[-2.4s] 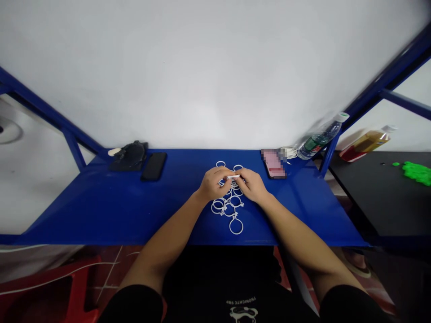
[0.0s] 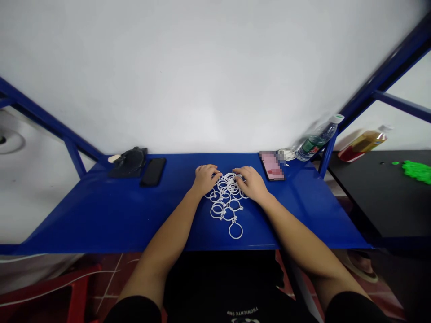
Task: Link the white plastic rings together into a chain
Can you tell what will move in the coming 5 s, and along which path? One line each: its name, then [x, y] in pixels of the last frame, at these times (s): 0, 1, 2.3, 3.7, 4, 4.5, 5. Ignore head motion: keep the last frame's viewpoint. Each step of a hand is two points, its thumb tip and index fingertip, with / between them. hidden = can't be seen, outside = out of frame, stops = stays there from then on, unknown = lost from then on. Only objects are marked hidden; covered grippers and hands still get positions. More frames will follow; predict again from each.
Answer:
white plastic ring: [217, 174] [212, 172] [214, 167] [223, 169] [225, 169] [225, 169] hidden
left hand: [220, 173]/[218, 176] [215, 170]/[216, 169] [212, 171]/[218, 175] [219, 170]/[222, 169] [224, 174]/[225, 166] [228, 184]/[229, 175] [226, 183]/[225, 178]
right hand: [236, 177]/[231, 172] [231, 180]/[229, 171] [230, 182]/[229, 173] [236, 173]/[233, 169] [236, 173]/[233, 167] [220, 248]/[200, 213] [229, 215]/[219, 180]

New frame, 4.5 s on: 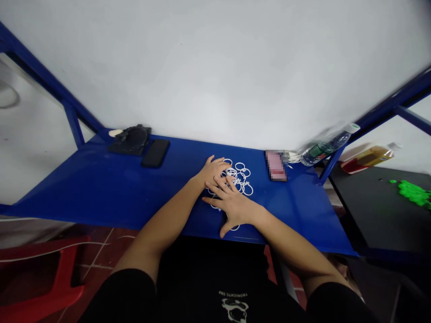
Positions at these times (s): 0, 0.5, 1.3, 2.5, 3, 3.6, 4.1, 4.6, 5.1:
white plastic ring: hidden hidden [239, 168] [234, 163] [236, 171] [242, 164] [232, 150] stops
left hand: [230, 177]/[232, 168] [229, 176]/[229, 171] [231, 170]/[231, 167] [234, 171]/[236, 163] [235, 172]/[238, 172] [231, 168]/[232, 157] [233, 173]/[232, 169] [230, 171]/[229, 172] [225, 173]/[228, 172]
right hand: [216, 236]/[201, 200] [228, 207]/[223, 171] [243, 173]/[239, 171] [240, 172]/[236, 169] [239, 173]/[237, 174] [248, 163]/[248, 160] [244, 163]/[244, 165] [241, 166]/[235, 162] [238, 162]/[231, 162]

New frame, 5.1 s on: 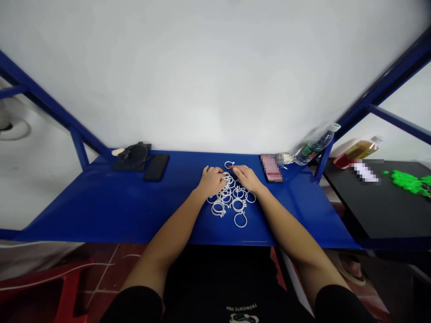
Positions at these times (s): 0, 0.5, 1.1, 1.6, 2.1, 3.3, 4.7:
white plastic ring: hidden [222, 169] [226, 169] [229, 170] [229, 173] [219, 162] [217, 157]
left hand: [223, 179]/[226, 178] [217, 174]/[223, 168] [228, 174]/[228, 170] [229, 173]/[231, 172] [229, 173]/[230, 176] [223, 172]/[224, 169] [222, 170]/[223, 174]
right hand: [233, 168]/[227, 169] [229, 168]/[225, 166] [231, 176]/[228, 173] [232, 176]/[228, 174] [233, 174]/[229, 175] [234, 174]/[231, 172] [227, 182]/[227, 174]

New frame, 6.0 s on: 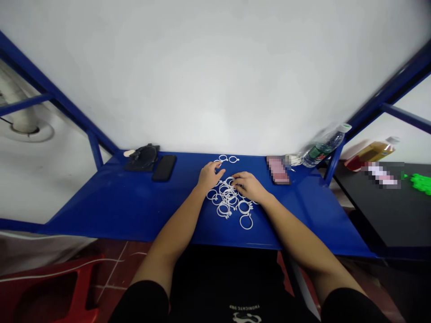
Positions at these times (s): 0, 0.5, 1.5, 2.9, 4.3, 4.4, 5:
white plastic ring: hidden [235, 170] [233, 173] [224, 166] stops
white plastic ring: hidden hidden hidden [234, 184] [234, 176] stops
left hand: [223, 170]/[221, 164] [231, 173]/[233, 167] [231, 175]/[232, 175] [231, 182]/[233, 182] [231, 176]/[234, 176] stops
right hand: [234, 186]/[230, 187] [238, 176]/[236, 174] [238, 178]/[236, 178] [237, 182]/[237, 184] [233, 180]/[232, 175] [233, 181]/[231, 175] [234, 178]/[236, 182]

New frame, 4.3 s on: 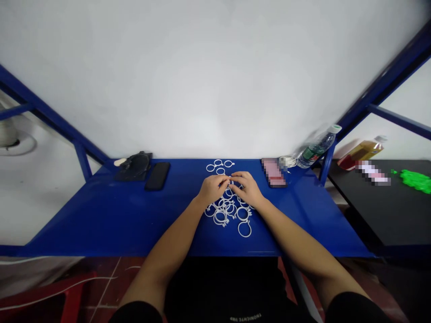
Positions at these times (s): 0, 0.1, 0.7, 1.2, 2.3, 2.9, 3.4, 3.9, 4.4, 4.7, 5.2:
white plastic ring: [230, 182] [230, 182] [231, 181] [234, 172] [221, 169] stops
white plastic ring: hidden hidden hidden hidden [242, 189] [237, 183] [234, 180] [233, 184] [210, 168] [215, 172] [215, 170]
left hand: [227, 181]/[230, 181] [227, 181]/[229, 181] [229, 182]/[232, 182] [228, 182]/[230, 180] [229, 184]/[230, 179] [237, 190]/[231, 186] [231, 180]/[232, 180] [233, 182]/[234, 184] [212, 168]/[214, 166] [221, 175]/[221, 168] [224, 180]/[224, 177]
right hand: [229, 186]/[228, 180] [229, 186]/[227, 181] [229, 183]/[232, 188] [234, 178]/[233, 174] [245, 187]/[243, 187] [240, 180]/[243, 185] [235, 182]/[233, 179] [236, 182]/[235, 185] [236, 182]/[233, 180] [238, 181]/[235, 180] [246, 186]/[237, 183]

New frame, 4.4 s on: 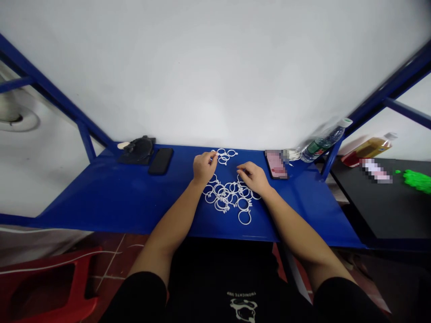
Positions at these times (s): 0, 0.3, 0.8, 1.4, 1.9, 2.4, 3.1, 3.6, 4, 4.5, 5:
white plastic ring: [241, 178] [241, 178] [241, 178] [241, 177] [239, 174] [236, 170] [235, 170] [231, 162] [234, 158] stops
left hand: [216, 156]/[217, 154] [224, 164]/[225, 156] [227, 169]/[227, 166] [231, 172]/[233, 169] [235, 179]/[235, 175] [235, 172]/[234, 173] [234, 170]/[234, 171] [230, 170]/[231, 165] [234, 178]/[234, 177] [235, 180]/[234, 179] [231, 176]/[232, 179]
right hand: [239, 171]/[236, 169] [241, 170]/[238, 169] [248, 175]/[239, 172] [242, 178]/[236, 174] [241, 173]/[237, 173] stops

